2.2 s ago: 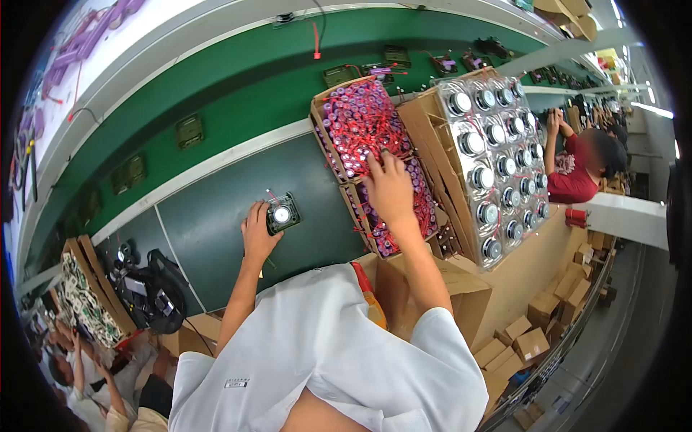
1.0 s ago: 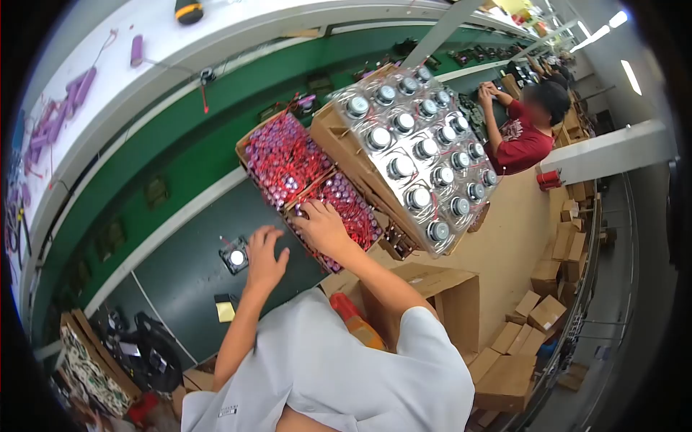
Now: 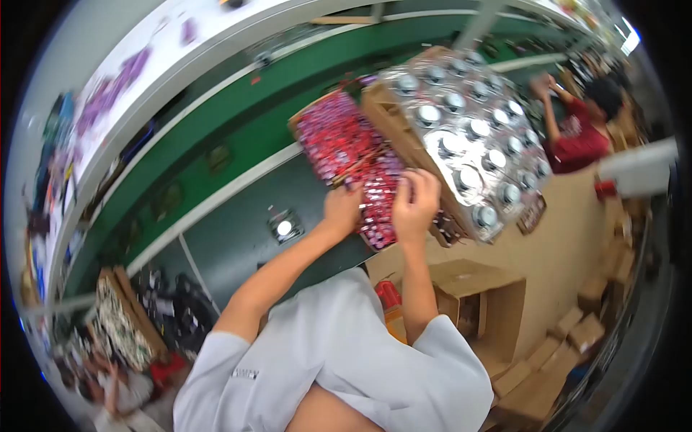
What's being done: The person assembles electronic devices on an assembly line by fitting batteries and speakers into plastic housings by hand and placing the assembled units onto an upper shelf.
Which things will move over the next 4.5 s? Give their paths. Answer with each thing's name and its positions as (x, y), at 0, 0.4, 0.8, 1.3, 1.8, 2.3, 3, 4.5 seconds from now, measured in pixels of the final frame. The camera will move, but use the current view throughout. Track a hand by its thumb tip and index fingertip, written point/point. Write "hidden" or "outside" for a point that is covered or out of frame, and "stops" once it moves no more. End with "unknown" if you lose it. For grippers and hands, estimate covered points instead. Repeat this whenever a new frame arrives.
dark green housing with speaker: (284, 227) (284, 227) (284, 227) (284, 227) (290, 226) (245, 220) (286, 105) (309, 94)
purple battery with wires: hidden (305, 175) (284, 238) (279, 232) (285, 226) (242, 219) (285, 107) (308, 92)
left hand: (358, 205)/(356, 189) (296, 174)/(292, 162) (271, 243)/(279, 233) (271, 235)/(271, 234) (279, 227)/(274, 230) (237, 226)/(233, 225) (251, 224)/(247, 223) (274, 247)/(261, 231)
right hand: (405, 181)/(407, 174) (388, 217)/(385, 210) (295, 236)/(294, 225) (286, 223)/(291, 224) (287, 220)/(295, 217) (248, 216)/(247, 210) (282, 109)/(296, 109) (439, 160)/(452, 135)

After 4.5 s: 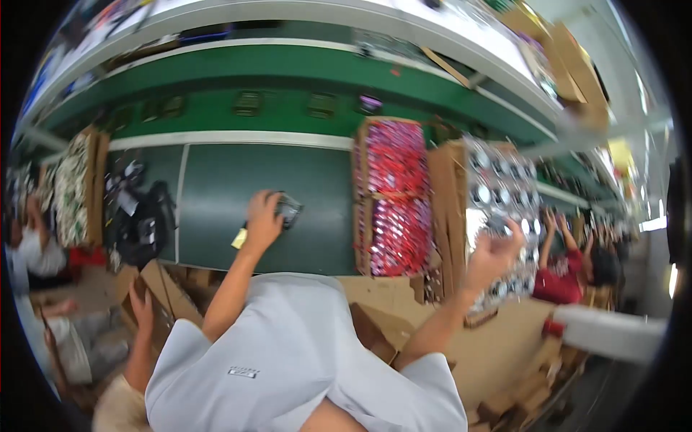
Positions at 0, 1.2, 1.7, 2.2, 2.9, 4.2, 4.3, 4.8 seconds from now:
round silver speaker: (498, 228) (311, 216) (300, 211) (290, 205) stops
left hand: (281, 217)/(279, 195) (277, 220)/(276, 190) (282, 222)/(281, 192) (285, 220)/(284, 191) (284, 219)/(280, 195) (371, 225)/(375, 214) (391, 226)/(397, 212) (408, 245)/(415, 214)
right hand: (481, 235)/(503, 224) (310, 224)/(316, 211) (287, 218)/(291, 212) (296, 215)/(296, 212) (334, 182)/(332, 178) (409, 220)/(411, 211) (416, 214)/(415, 207) (434, 201)/(440, 196)

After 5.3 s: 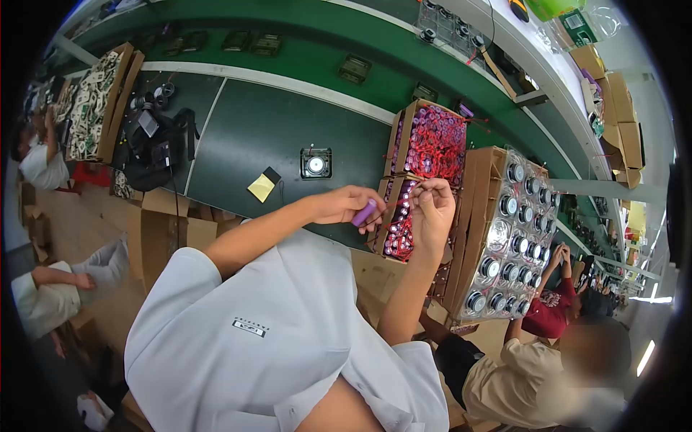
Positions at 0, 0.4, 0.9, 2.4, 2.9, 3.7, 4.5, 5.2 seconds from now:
dark green plastic housing: (316, 163) (316, 163) (317, 160) (376, 69) stops
round silver speaker: (316, 164) (316, 164) (317, 163) (375, 70) stops
purple battery with wires: (364, 213) (324, 191) (318, 160) (377, 66) stops
dark green plastic housing: hidden hidden hidden (294, 103) (329, 173) (322, 171) (324, 166) (327, 169)
round silver speaker: hidden hidden hidden (519, 226) (429, 195) (321, 174) stops
left hand: (369, 196)/(382, 210) (317, 190)/(322, 184) (308, 162)/(301, 157) (264, 102)/(276, 96) (316, 185)/(321, 159) (308, 193)/(310, 161) (309, 181)/(310, 155) (319, 183)/(327, 166)
right hand: (426, 192)/(427, 183) (333, 197)/(334, 194) (331, 153)/(339, 154) (510, 213)/(524, 213) (417, 205)/(441, 194) (320, 191)/(322, 183) (310, 193)/(316, 178) (405, 202)/(414, 190)

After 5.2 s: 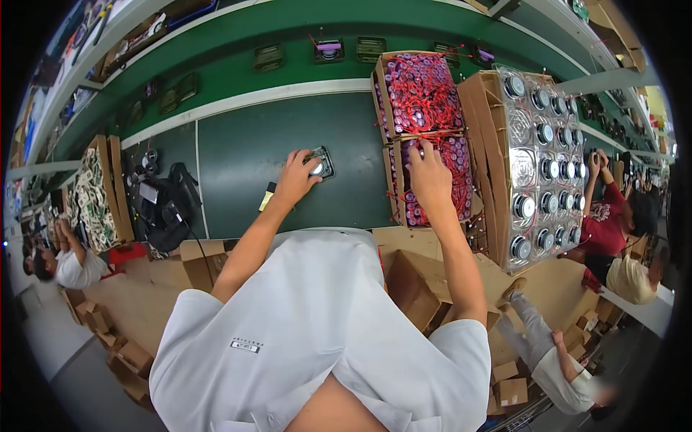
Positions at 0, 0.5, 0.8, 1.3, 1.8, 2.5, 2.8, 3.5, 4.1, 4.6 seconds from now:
purple battery with wires: hidden hidden (427, 148) (467, 119) (487, 128) (521, 128) (485, 143) (352, 102) (354, 129) (368, 131)
purple battery with wires: hidden hidden hidden hidden hidden hidden hidden hidden (311, 117) (279, 102)
left hand: (319, 180)/(320, 160) (313, 178)/(319, 160) (314, 180)/(321, 162) (317, 183)/(325, 163) (324, 177)/(323, 150) (524, 124)/(519, 116) (482, 86)/(492, 87) (317, 91)/(320, 86) (315, 77)/(319, 72) (281, 130)/(270, 111)
right hand: (409, 166)/(412, 150) (409, 163)/(410, 158) (431, 154)/(436, 143) (489, 129)/(484, 127) (508, 135)/(497, 132) (554, 166)/(570, 134) (500, 191)/(515, 153) (351, 103)/(346, 114) (352, 127)/(351, 132) (359, 127)/(356, 133)

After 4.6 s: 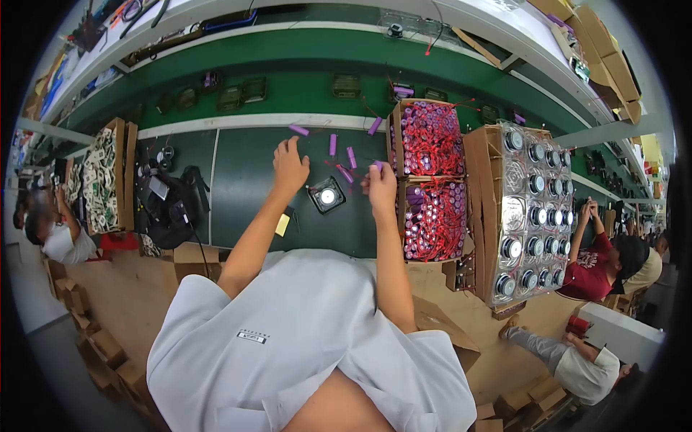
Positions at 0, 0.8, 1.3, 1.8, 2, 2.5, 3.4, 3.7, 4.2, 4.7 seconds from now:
dark green plastic housing: (327, 195) (327, 195) (327, 195) (321, 194) (319, 194) (316, 194) (364, 79) stops
round silver speaker: (327, 197) (327, 197) (327, 197) (321, 195) (319, 196) (317, 196) (364, 81) stops
purple battery with wires: (377, 168) (363, 179) (327, 219) (325, 197) (321, 197) (317, 195) (365, 77) stops
dark green plastic housing: hidden hidden hidden hidden hidden hidden (290, 79) (306, 100) (323, 205) (321, 209)
round silver speaker: hidden hidden hidden hidden hidden hidden hidden (539, 141) (533, 140) (358, 220)
left hand: (301, 155)/(294, 136) (324, 161)/(321, 161) (302, 206)/(297, 195) (322, 217)/(307, 187) (322, 218)/(306, 186) (318, 216)/(306, 185) (307, 96)/(298, 79) (281, 119)/(293, 110) (309, 223)/(323, 210) (315, 226)/(320, 193)
right hand: (373, 164)/(369, 169) (363, 171)/(358, 169) (331, 217)/(328, 209) (328, 191)/(335, 185) (323, 193)/(329, 191) (327, 181)/(336, 177) (468, 152)/(469, 149) (523, 155)/(527, 140) (533, 135)/(537, 133) (352, 216)/(364, 213)

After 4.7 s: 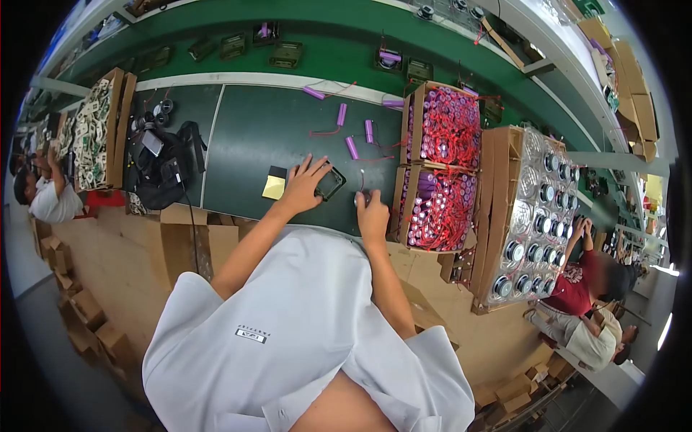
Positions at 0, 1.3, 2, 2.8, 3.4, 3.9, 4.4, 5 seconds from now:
round silver speaker: (364, 198) (328, 179) stops
purple battery with wires: (394, 104) (394, 104) (368, 139) (330, 193) (332, 181) (337, 182) (337, 181) (330, 182)
left hand: (318, 198)/(328, 165) (317, 197)/(312, 162) (332, 188)/(323, 160) (318, 192)/(319, 191) (325, 181)/(317, 180) (329, 191)/(335, 175) (327, 191)/(337, 177) (318, 183)/(306, 184)
right hand: (359, 193)/(371, 191) (323, 197)/(327, 180) (389, 107)/(389, 100) (346, 189)/(341, 189) (344, 176)/(350, 174) (347, 181)/(353, 178) (340, 187)/(351, 174) (345, 178)/(352, 174)

